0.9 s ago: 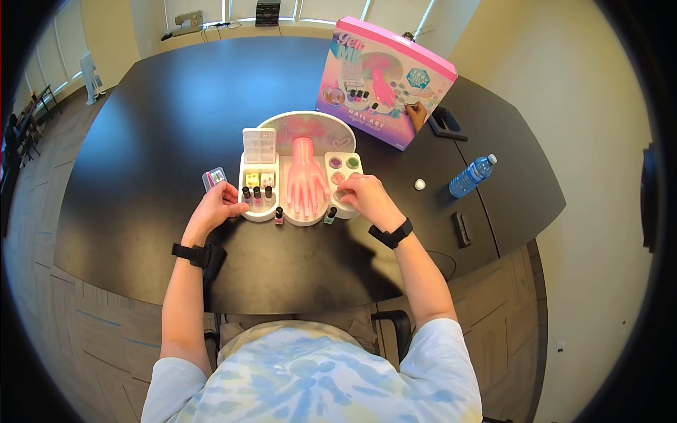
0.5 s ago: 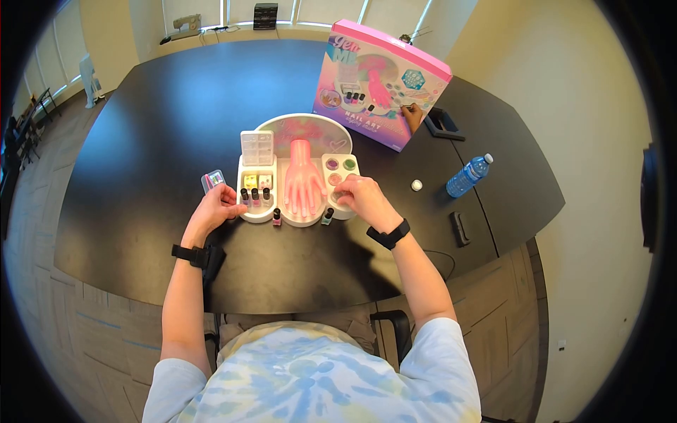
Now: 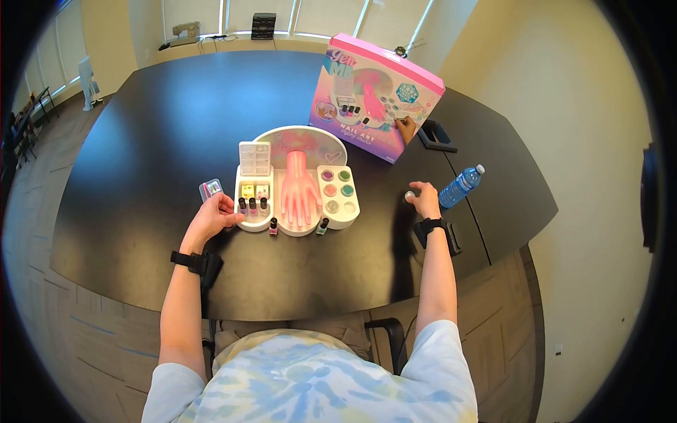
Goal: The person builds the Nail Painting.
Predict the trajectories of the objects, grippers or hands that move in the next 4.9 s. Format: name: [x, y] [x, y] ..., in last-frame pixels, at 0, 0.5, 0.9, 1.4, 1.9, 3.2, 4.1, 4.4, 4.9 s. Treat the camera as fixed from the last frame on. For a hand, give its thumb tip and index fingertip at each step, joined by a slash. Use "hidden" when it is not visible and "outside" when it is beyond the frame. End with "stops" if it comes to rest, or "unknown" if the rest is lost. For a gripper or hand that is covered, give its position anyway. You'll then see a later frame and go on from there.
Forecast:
small white glitter pot: [409, 196] [392, 190] [351, 204] stops
left hand: [242, 214]/[232, 205] [242, 214]/[232, 205] [242, 214]/[232, 205] [243, 214]/[233, 206] [243, 214]/[233, 205] [243, 213]/[233, 205] [192, 198]/[192, 203] [194, 202]/[193, 206] [193, 204]/[193, 207]
right hand: [409, 193]/[413, 180] [392, 194]/[395, 181] [353, 207]/[352, 192] [351, 211]/[349, 196] [351, 213]/[350, 198] [364, 198]/[366, 192] [385, 203]/[384, 207] [399, 206]/[404, 206] [443, 232]/[458, 223]

